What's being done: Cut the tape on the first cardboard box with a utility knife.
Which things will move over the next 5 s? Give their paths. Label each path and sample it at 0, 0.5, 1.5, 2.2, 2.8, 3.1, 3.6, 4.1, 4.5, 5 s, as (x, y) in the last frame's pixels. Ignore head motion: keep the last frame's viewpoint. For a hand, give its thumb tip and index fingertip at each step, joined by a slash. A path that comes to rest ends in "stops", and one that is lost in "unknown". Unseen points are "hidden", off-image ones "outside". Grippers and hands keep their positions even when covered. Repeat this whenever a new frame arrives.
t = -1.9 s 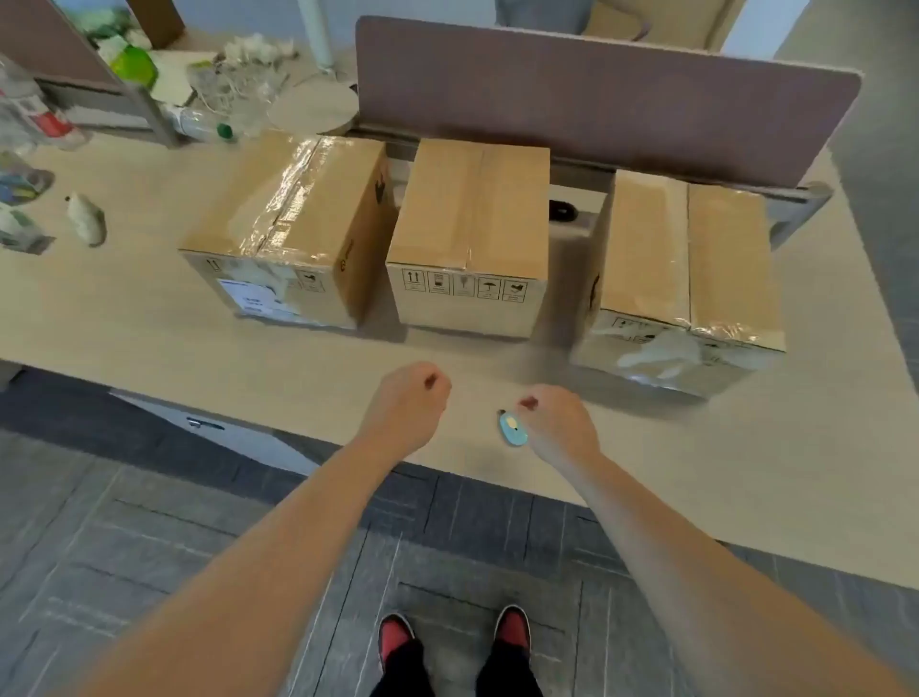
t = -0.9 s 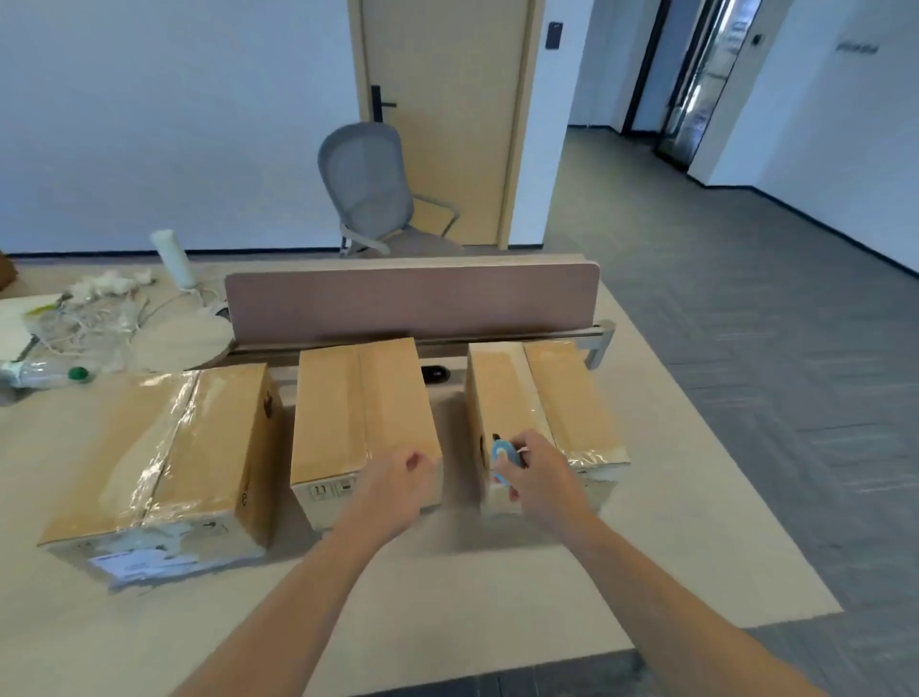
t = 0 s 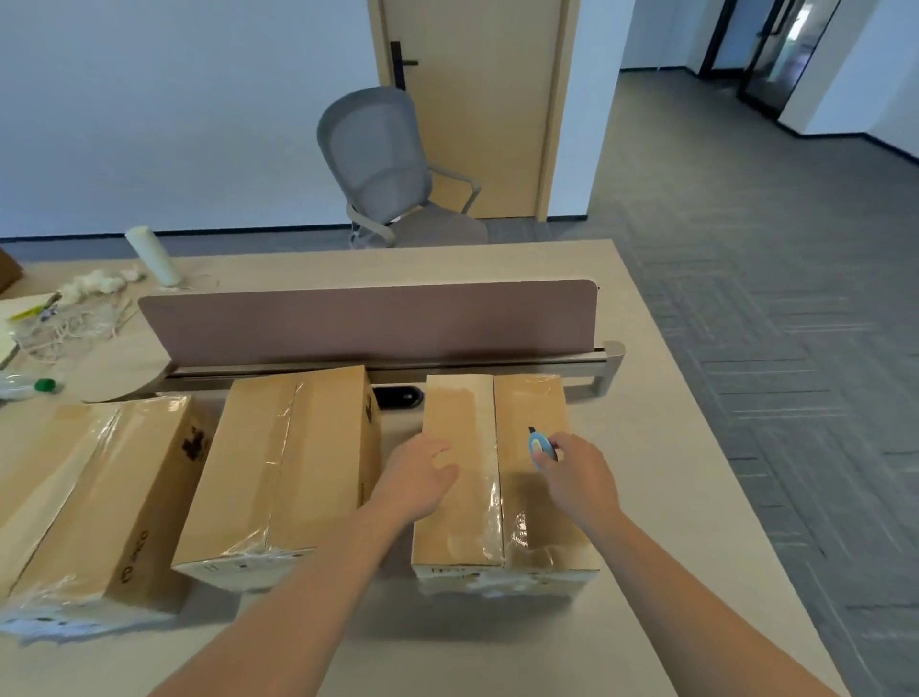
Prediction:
small blue utility knife: (541, 444) (538, 448) (596, 571) (551, 521) (531, 455) (524, 452) (518, 466) (530, 542) (530, 588) (535, 630)
brown cardboard box: (498, 481) (495, 478) (534, 593) (522, 585) (528, 589) (531, 591) (530, 588) (521, 586) stops
left hand: (456, 460)/(451, 435) (482, 477)/(471, 419) (518, 605)/(497, 522) (484, 531)/(466, 478) (505, 517)/(499, 444) (504, 517)/(499, 445) (504, 517)/(499, 444) (498, 528)/(498, 492) (509, 601)/(505, 509) (523, 652)/(514, 595)
right hand: (538, 443)/(543, 461) (535, 446)/(541, 454) (595, 572)/(595, 573) (550, 530)/(549, 534) (524, 452)/(530, 453) (524, 452)/(530, 451) (520, 465)/(523, 467) (532, 543)/(528, 542) (527, 585)/(533, 578) (536, 633)/(536, 628)

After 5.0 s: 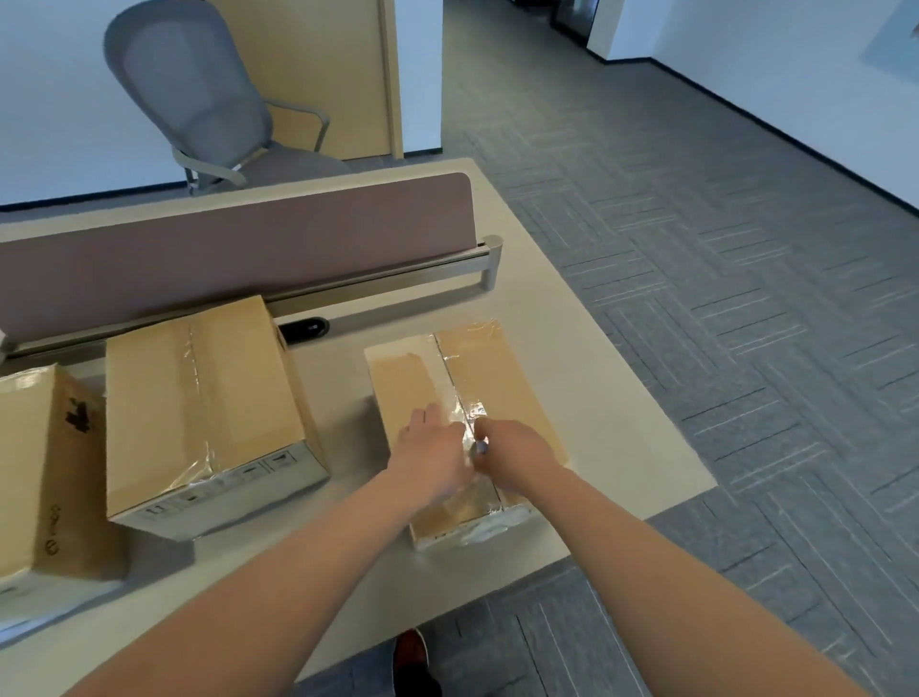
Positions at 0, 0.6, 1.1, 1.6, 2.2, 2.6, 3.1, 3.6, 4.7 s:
small blue utility knife: (480, 447) (508, 511) (562, 528) (531, 529) (523, 528) (509, 530) (476, 545) (520, 534) (456, 313)
brown cardboard box: (459, 428) (475, 438) (476, 439) (459, 424) (456, 426) (456, 426) (455, 427) (449, 431) (466, 425)
left hand: (475, 466)/(457, 435) (479, 523)/(460, 452) (484, 520)/(466, 456) (478, 526)/(503, 458) (477, 523)/(504, 460) (476, 525)/(503, 460) (475, 527)/(503, 460) (448, 452)/(446, 439) (431, 346)/(406, 336)
right hand: (481, 449)/(481, 446) (518, 517)/(510, 513) (555, 528)/(554, 515) (537, 524)/(540, 516) (531, 522)/(535, 510) (518, 525)/(526, 510) (486, 533)/(490, 520) (525, 530)/(536, 517) (452, 311)/(453, 308)

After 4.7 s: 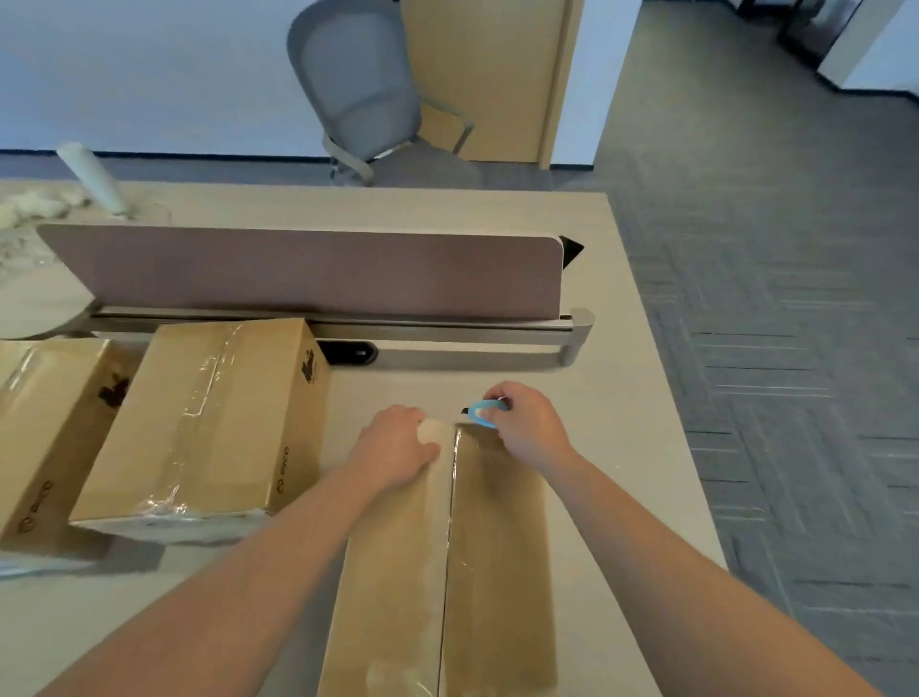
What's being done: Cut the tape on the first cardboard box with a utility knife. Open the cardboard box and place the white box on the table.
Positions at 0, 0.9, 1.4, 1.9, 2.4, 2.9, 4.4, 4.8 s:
small blue utility knife: (485, 412) (447, 406) (451, 408) (466, 408) (474, 411) (497, 400) (660, 675) (672, 683)
left hand: (441, 444)/(423, 416) (454, 444)/(426, 415) (467, 444)/(427, 410) (467, 445)/(423, 410) (468, 445)/(425, 409) (467, 442)/(425, 410) (655, 666)/(643, 671) (660, 673)/(639, 663)
right hand: (482, 409)/(484, 405) (448, 397)/(438, 401) (450, 395)/(440, 407) (464, 396)/(457, 409) (474, 398)/(463, 412) (500, 392)/(488, 396) (668, 668)/(673, 667) (682, 676)/(697, 684)

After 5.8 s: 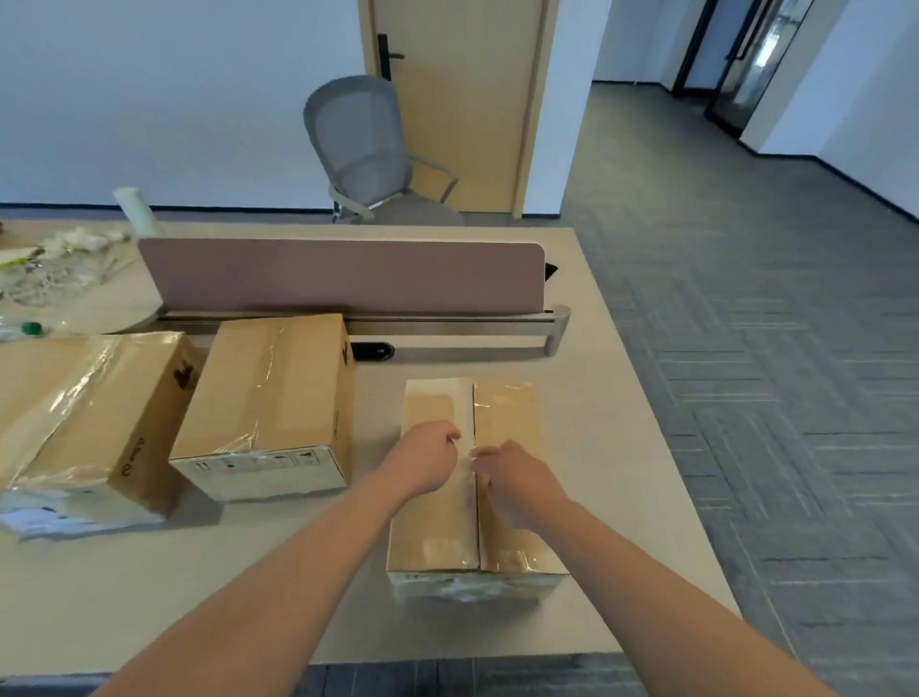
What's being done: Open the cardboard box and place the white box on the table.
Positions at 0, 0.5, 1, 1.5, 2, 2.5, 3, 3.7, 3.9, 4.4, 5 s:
brown cardboard box: (474, 486) (474, 488) (472, 492) (472, 482) (473, 486) (501, 489) (493, 491) (514, 508) (516, 508) (518, 541) (516, 549)
left hand: (446, 437)/(458, 428) (444, 445)/(459, 438) (445, 462)/(459, 454) (450, 452)/(456, 451) (463, 464)/(480, 457) (465, 480)/(477, 477) (434, 479)/(435, 475) (465, 539)/(433, 508) (474, 532)/(431, 489) (481, 550)/(469, 536) (472, 514)/(464, 530)
right hand: (505, 477)/(471, 466) (495, 472)/(480, 464) (474, 487)/(489, 458) (472, 482)/(485, 448) (489, 462)/(485, 433) (546, 496)/(558, 480) (560, 528)/(553, 482) (614, 550)/(602, 514) (608, 553)/(591, 533) (588, 607)/(586, 565) (589, 535)/(577, 537)

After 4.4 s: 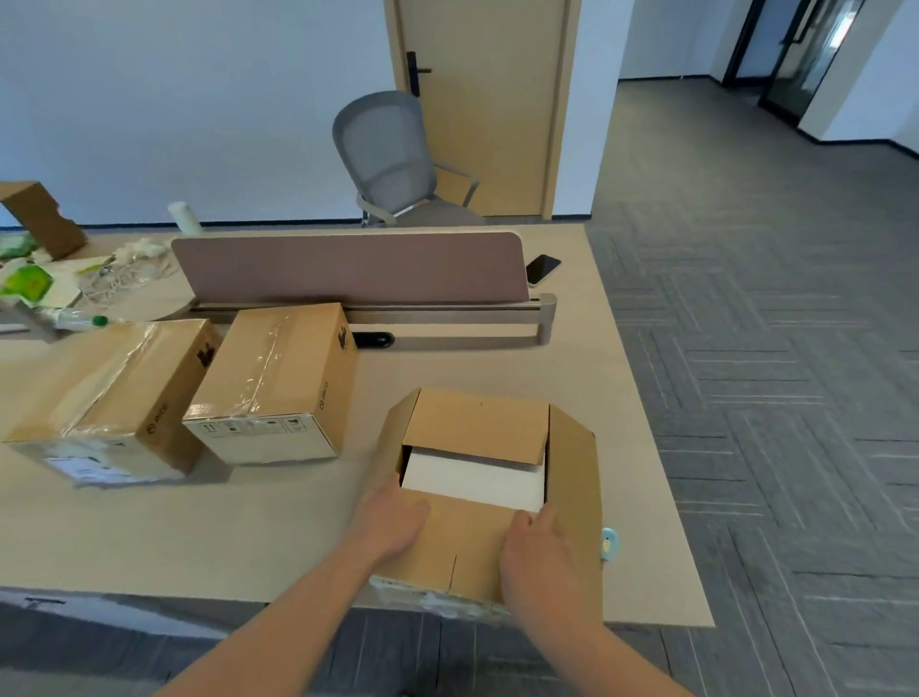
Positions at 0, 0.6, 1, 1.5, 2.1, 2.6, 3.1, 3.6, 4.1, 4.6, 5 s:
brown cardboard box: (471, 503) (467, 510) (451, 498) (454, 473) (472, 474) (470, 466) (444, 490) (437, 538) (445, 551) (441, 533) (432, 537)
left hand: (421, 501)/(416, 491) (416, 469)/(406, 482) (410, 410)/(405, 410) (430, 366)/(421, 339) (446, 387)/(452, 397) (451, 396)/(453, 395) (437, 456)/(439, 464) (422, 522)/(400, 550) (390, 599)/(393, 612) (374, 588)/(376, 615) (391, 522)/(397, 522)
right hand: (521, 561)/(527, 525) (527, 496)/(520, 499) (512, 464)/(515, 448) (505, 403)/(502, 372) (501, 392)/(503, 402) (509, 394)/(503, 402) (502, 494)/(498, 514) (513, 552)/(516, 575) (507, 631)/(500, 618) (507, 620)/(500, 609) (494, 612)/(497, 611)

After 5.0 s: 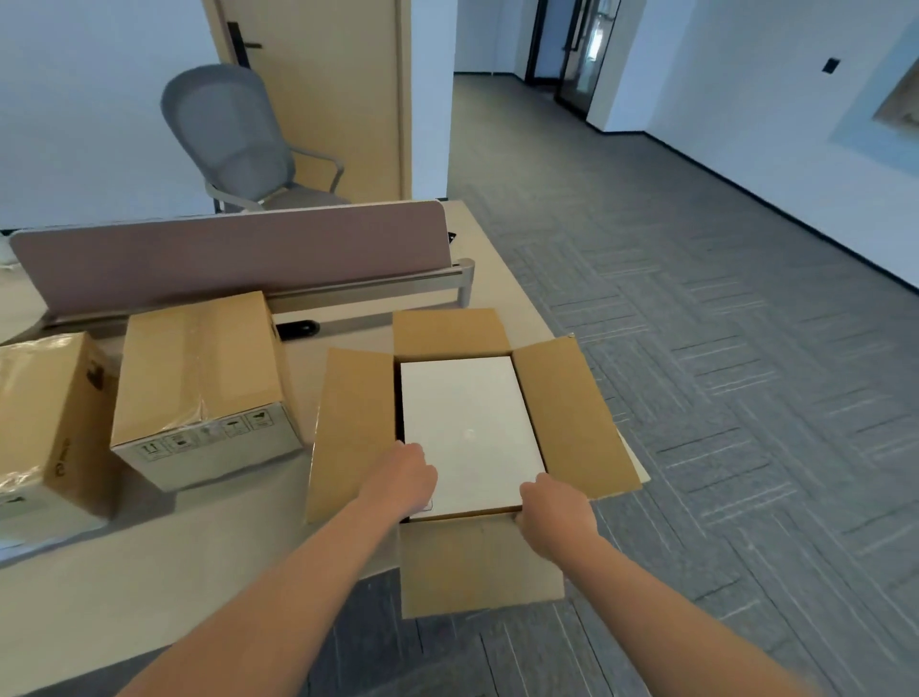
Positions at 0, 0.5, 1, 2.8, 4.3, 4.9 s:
white product box: (468, 434) (468, 434) (462, 440) (461, 427) (376, 299) (364, 273)
left hand: (419, 465)/(419, 467) (417, 428)/(419, 436) (417, 428)/(423, 432) (405, 411)/(411, 407) (291, 244)/(291, 249) (292, 198)/(292, 208)
right hand: (530, 503)/(529, 504) (512, 427)/(517, 432) (500, 401)/(503, 410) (513, 395)/(519, 407) (422, 238)/(448, 246) (361, 243)/(381, 249)

